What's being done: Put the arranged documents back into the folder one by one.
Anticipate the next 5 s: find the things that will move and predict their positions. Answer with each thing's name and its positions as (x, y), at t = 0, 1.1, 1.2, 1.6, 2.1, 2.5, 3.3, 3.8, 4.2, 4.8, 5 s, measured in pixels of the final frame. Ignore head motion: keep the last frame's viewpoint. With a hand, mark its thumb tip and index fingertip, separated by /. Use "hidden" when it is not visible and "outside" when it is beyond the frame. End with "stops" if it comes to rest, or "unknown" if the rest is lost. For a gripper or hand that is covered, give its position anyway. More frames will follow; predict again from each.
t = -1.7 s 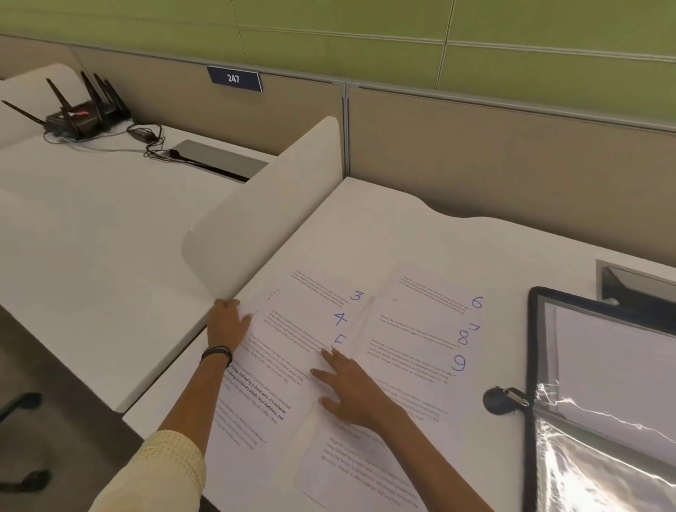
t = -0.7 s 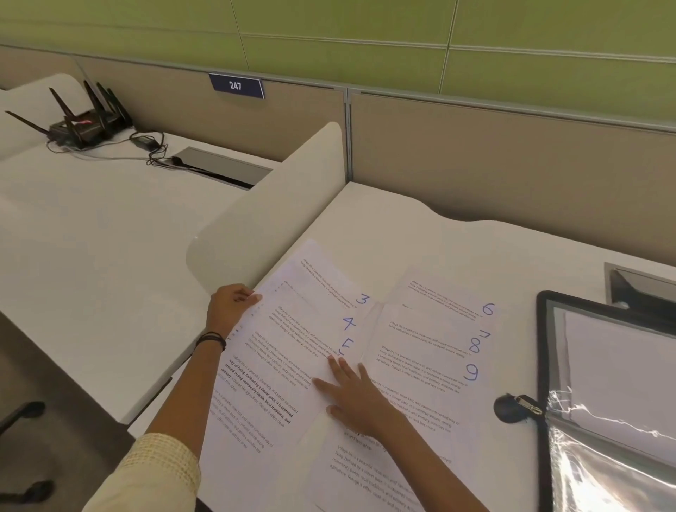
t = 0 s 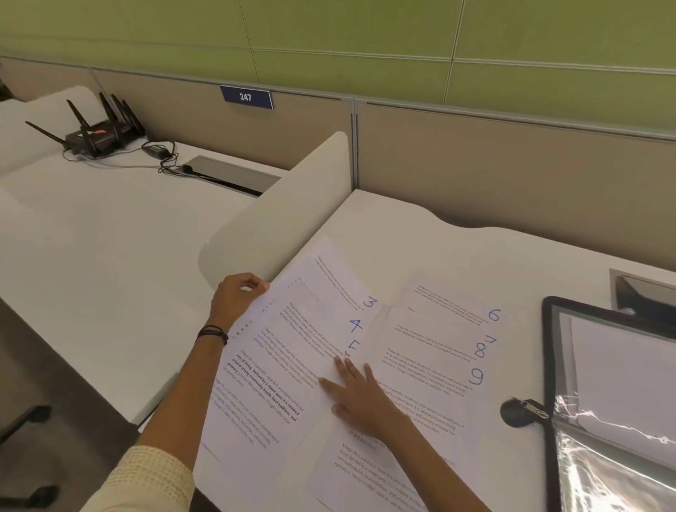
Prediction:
printed sheet numbered 3: (322, 285) (297, 273) (315, 280) (416, 321) (611, 435) outside outside outside outside outside outside
left hand: (269, 286)/(264, 291) (281, 234)/(271, 237) (294, 234)/(282, 236) (397, 259)/(382, 253) (608, 347)/(559, 333) outside outside outside outside outside outside
right hand: (334, 396)/(322, 367) (373, 384)/(361, 354) (391, 382)/(384, 352) (487, 410)/(486, 381) outside outside outside outside unknown

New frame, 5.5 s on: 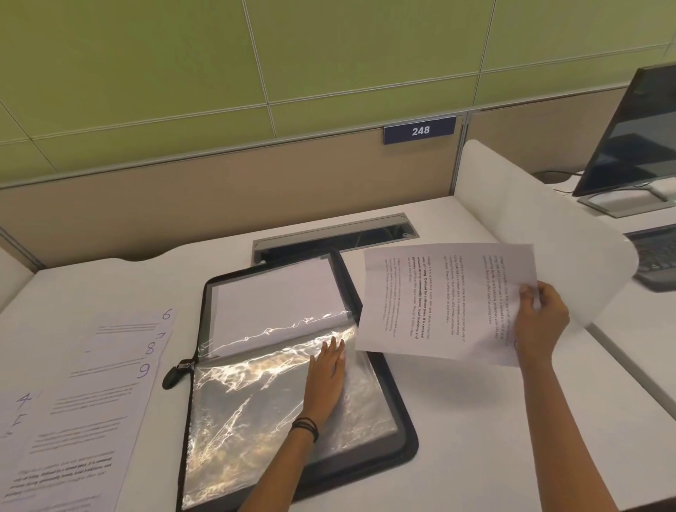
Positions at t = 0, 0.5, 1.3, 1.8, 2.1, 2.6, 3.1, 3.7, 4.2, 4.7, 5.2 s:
printed sheet numbered 3: (445, 302) (437, 317) (435, 351) (430, 364) (435, 366) (433, 363) (433, 365) (437, 366) (432, 361) (433, 359) (420, 359)
left hand: (343, 353)/(340, 335) (349, 347)/(340, 334) (355, 353)/(349, 332) (366, 350)/(361, 351) (366, 355)/(356, 352) (345, 340)/(347, 323) (340, 320)/(341, 327) (339, 317)/(346, 320) (334, 345)/(338, 337) (300, 347)/(302, 337) (202, 376)/(195, 366)
right hand: (525, 286)/(520, 285) (514, 291)/(509, 289) (507, 332)/(504, 343) (438, 331)/(449, 302) (377, 334)/(379, 308) (361, 331)/(361, 311) (358, 325)/(351, 326) (364, 369)/(352, 331) (438, 335)/(436, 319) (466, 335)/(484, 324) (451, 332)/(466, 323)

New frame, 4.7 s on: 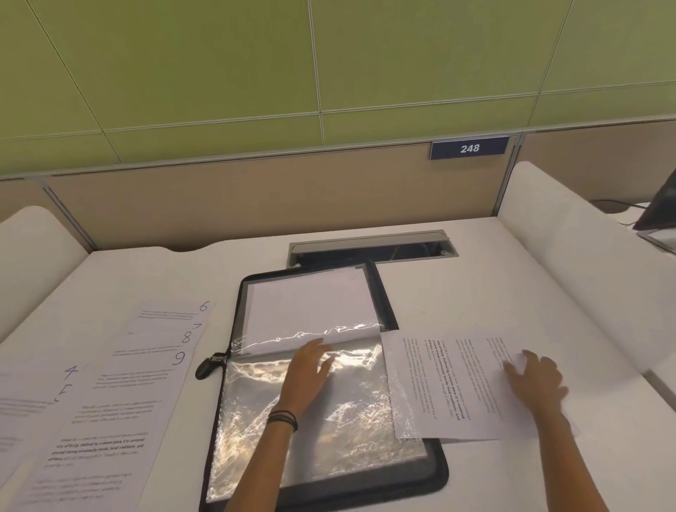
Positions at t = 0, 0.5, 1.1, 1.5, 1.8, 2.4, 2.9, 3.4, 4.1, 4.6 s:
printed sheet numbered 3: (467, 386) (452, 382) (409, 382) (376, 387) (373, 389) (363, 390) (336, 395) (324, 396) (313, 388) (320, 315)
left hand: (331, 356)/(334, 346) (235, 372)/(229, 361) (233, 374)/(225, 376) (240, 369)/(224, 367) (246, 369)/(229, 373) (241, 362)/(222, 359) (235, 359)/(217, 361) (216, 369)/(217, 362) (214, 375)/(216, 369) (213, 371)/(216, 371)
right hand: (506, 365)/(525, 356) (490, 360)/(506, 352) (449, 355)/(460, 345) (418, 351)/(423, 339) (431, 351)/(435, 340) (434, 364)/(429, 363) (403, 364)/(404, 366) (385, 363)/(388, 366) (373, 332)/(375, 325) (397, 301)/(371, 304)

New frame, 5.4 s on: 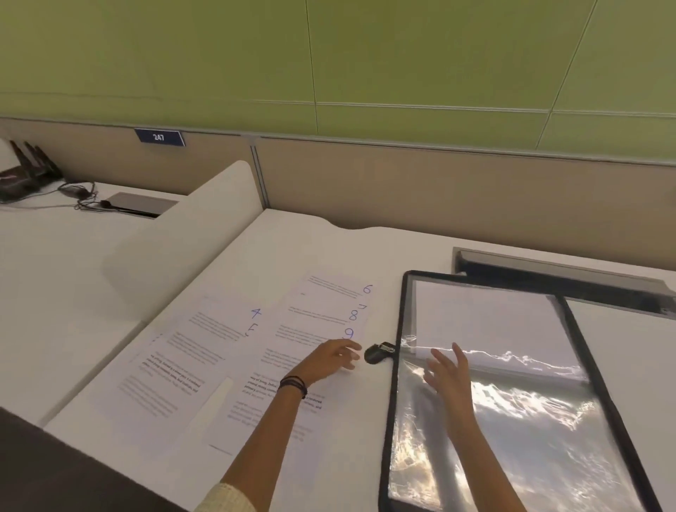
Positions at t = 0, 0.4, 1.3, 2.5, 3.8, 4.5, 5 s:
printed sheet numbered 4: (177, 361) (177, 361) (190, 367) (169, 277) (354, 285) (478, 322) (561, 353)
left hand: (355, 360)/(363, 354) (200, 343)/(203, 330) (167, 334)/(156, 327) (159, 258)/(157, 260) (322, 265)/(318, 266) (416, 285)/(412, 287) (470, 342)/(461, 317)
right hand: (433, 359)/(451, 341) (307, 362)/(316, 330) (211, 388)/(214, 352) (214, 365)/(231, 344) (385, 335)/(415, 323) (493, 373)/(498, 391) (606, 405)/(624, 433)

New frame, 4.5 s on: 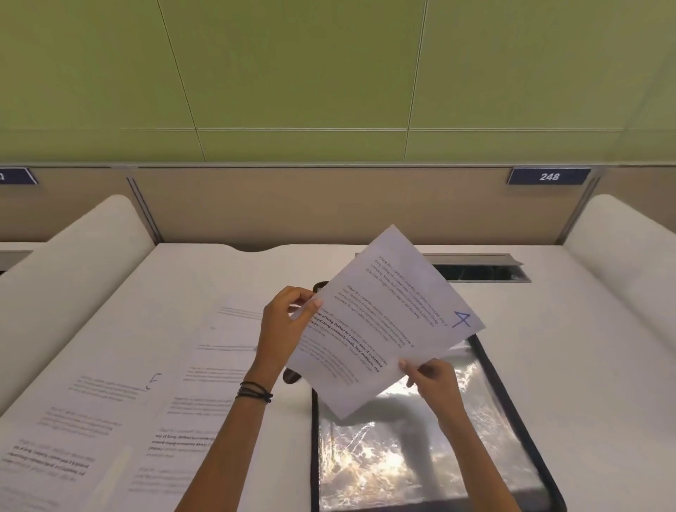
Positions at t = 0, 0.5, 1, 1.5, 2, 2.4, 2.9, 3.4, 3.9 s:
printed sheet numbered 4: (378, 320) (449, 331) (543, 332) (591, 341) (596, 353) (592, 383) (585, 402) (580, 424) (585, 430)
left hand: (318, 298)/(315, 300) (377, 339)/(367, 318) (488, 408)/(446, 362) (489, 405)/(474, 375) (487, 397)/(479, 371) (502, 399)/(478, 366) (504, 397)/(499, 370) (517, 414)/(505, 410) (526, 401)/(511, 398)
right hand: (398, 362)/(403, 377) (483, 365)/(497, 384) (575, 375)/(572, 389) (619, 388)/(611, 403) (611, 406)/(602, 412) (617, 434)/(609, 446) (622, 455)/(618, 473) (600, 466)/(606, 489) (532, 404)/(521, 393)

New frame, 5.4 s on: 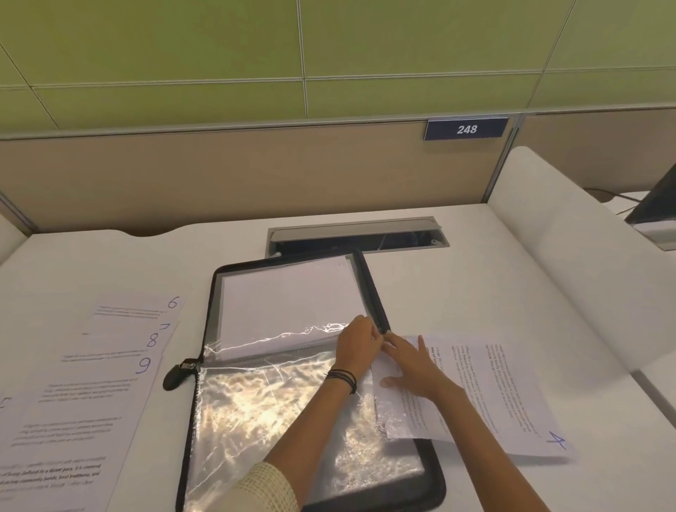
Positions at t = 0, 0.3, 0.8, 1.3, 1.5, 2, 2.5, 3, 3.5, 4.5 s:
printed sheet numbered 4: (467, 393) (470, 395) (463, 387) (460, 383) (456, 383) (422, 384) (382, 392) (344, 403) (308, 412) (292, 415)
left hand: (375, 332)/(375, 337) (367, 335)/(371, 333) (358, 356)/(362, 343) (227, 370)/(226, 351) (205, 378)/(192, 367) (207, 374)/(200, 361) (207, 373)/(199, 360) (208, 374)/(200, 359) (206, 373)/(201, 362) (193, 380)/(195, 367)
right hand: (378, 376)/(372, 334) (363, 379)/(368, 332) (457, 361)/(457, 345) (509, 376)/(526, 360) (504, 374)/(519, 359) (471, 366)/(485, 350) (431, 366)/(442, 349) (408, 367)/(412, 354) (380, 371)/(386, 379) (382, 370)/(372, 371)

